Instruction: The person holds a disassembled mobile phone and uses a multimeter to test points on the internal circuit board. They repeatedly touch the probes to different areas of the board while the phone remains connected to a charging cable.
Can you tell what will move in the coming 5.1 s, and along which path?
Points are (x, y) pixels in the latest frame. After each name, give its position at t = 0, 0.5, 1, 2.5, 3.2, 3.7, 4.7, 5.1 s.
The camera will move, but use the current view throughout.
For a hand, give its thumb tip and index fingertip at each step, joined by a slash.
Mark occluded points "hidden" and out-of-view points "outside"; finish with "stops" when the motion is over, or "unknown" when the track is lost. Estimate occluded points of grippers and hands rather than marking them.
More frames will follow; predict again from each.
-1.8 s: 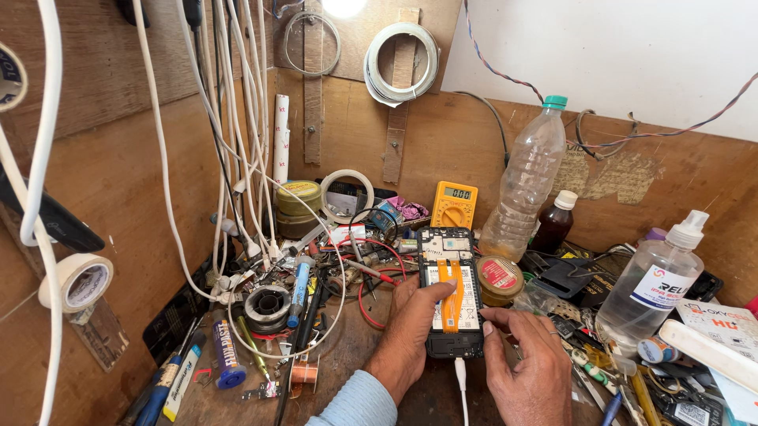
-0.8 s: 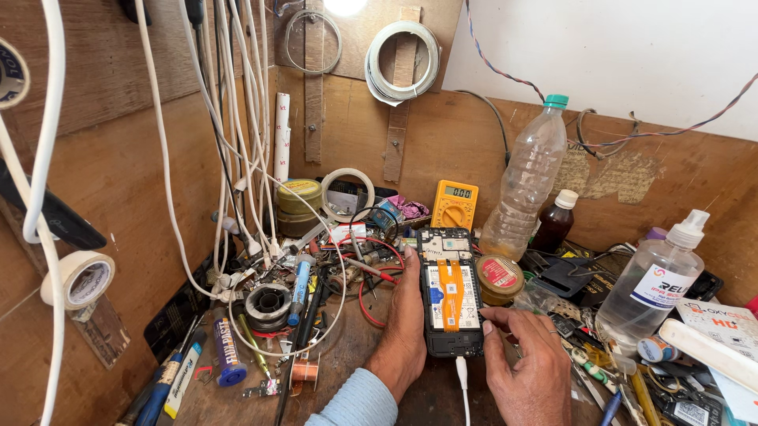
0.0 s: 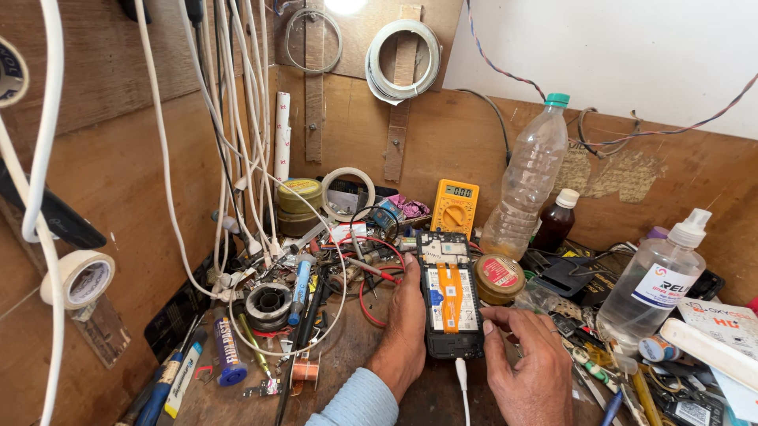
opened black smartphone: (450, 295) (447, 296) (448, 296) (449, 300) (466, 303) (471, 308) (458, 322) (460, 320)
left hand: (408, 259)/(444, 264) (407, 255)/(443, 261) (408, 256)/(445, 262) (414, 256)/(452, 267) (427, 254)/(468, 262) (397, 258)/(394, 266) (389, 253)/(366, 253) (397, 257)/(370, 239)
right hand: (492, 326)/(488, 314) (490, 327)/(487, 314) (490, 327)/(487, 315) (476, 331)/(483, 312) (443, 338)/(498, 294) (452, 342)/(519, 292) (445, 361)/(501, 298) (447, 357)/(499, 298)

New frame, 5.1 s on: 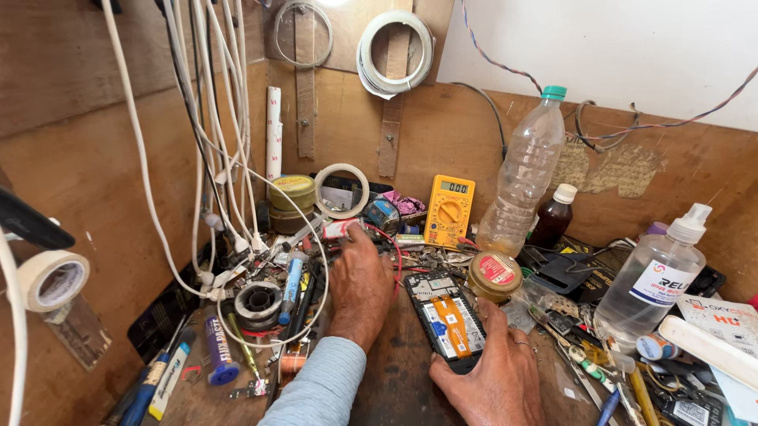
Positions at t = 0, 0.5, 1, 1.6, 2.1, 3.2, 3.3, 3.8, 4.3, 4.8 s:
opened black smartphone: (448, 319) (440, 323) (431, 322) (434, 315) (460, 332) stops
red multimeter probe: hidden hidden hidden (361, 241) (400, 250) (422, 272) (426, 275) (434, 288) (432, 284) (428, 283)
black multimeter probe: hidden hidden hidden hidden (417, 220) (486, 265) (490, 268) (491, 274) (482, 278) (477, 282)
left hand: (386, 254)/(357, 236) (380, 260)/(352, 238) (376, 258)/(350, 241) (377, 251)/(344, 230) (413, 251)/(382, 217) (434, 293)/(417, 289) (441, 307)/(420, 296) (437, 304)/(435, 289) (443, 307)/(439, 296) (451, 310)/(445, 298)
right hand: (435, 357)/(490, 296) (428, 353)/(474, 302) (445, 328)/(467, 316) (428, 318)/(455, 317) (450, 281)/(458, 278) (467, 289)/(469, 297) (472, 289)/(472, 298) (472, 297)/(473, 297) (469, 303)/(465, 303) (462, 301)/(466, 302)

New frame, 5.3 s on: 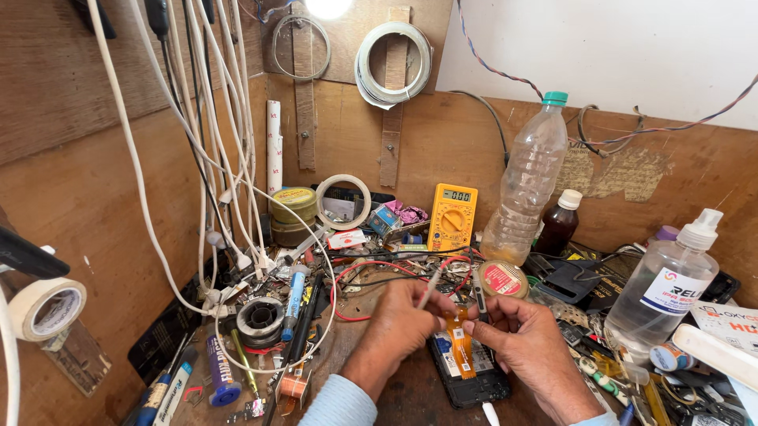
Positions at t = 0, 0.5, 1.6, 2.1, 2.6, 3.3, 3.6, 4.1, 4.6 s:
red multimeter probe: (428, 292) (421, 293) (429, 297) (433, 292) (444, 292) (439, 293) stops
black multimeter probe: (480, 299) (474, 306) (482, 315) (479, 319) (482, 320) (493, 298) (485, 301) (484, 309) (482, 311)
left hand: (442, 321)/(447, 308) (458, 326)/(447, 318) (455, 331)/(443, 322) (439, 270)/(458, 275) (453, 292)/(449, 281) (443, 293)/(440, 278) (442, 295)/(439, 282) (442, 298)/(437, 281) (440, 288)/(433, 276)
right hand: (469, 327)/(468, 320) (472, 334)/(475, 327) (465, 340)/(484, 349) (462, 339)/(482, 349) (466, 340)/(486, 349) (475, 313)/(478, 329) (466, 316)/(473, 333) (463, 329)/(482, 344) (464, 333)/(482, 343)

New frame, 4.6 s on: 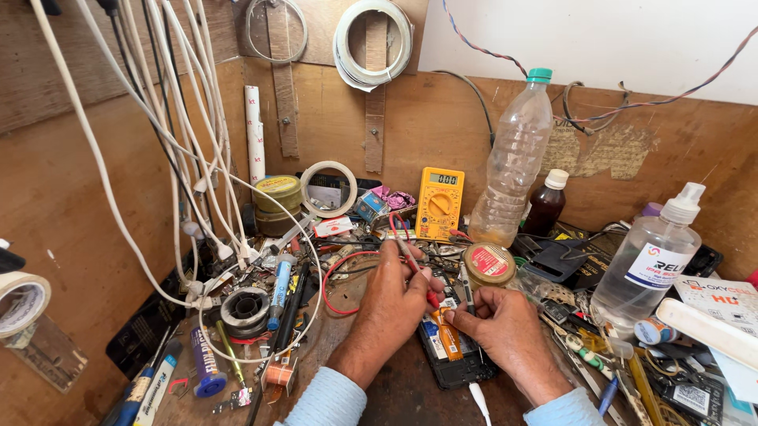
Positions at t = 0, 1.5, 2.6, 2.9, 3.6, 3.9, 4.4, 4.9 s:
black multimeter probe: (468, 292) (484, 286) stops
right hand: (450, 314)/(468, 323) (461, 290)/(467, 304) (468, 295)/(466, 292) stops

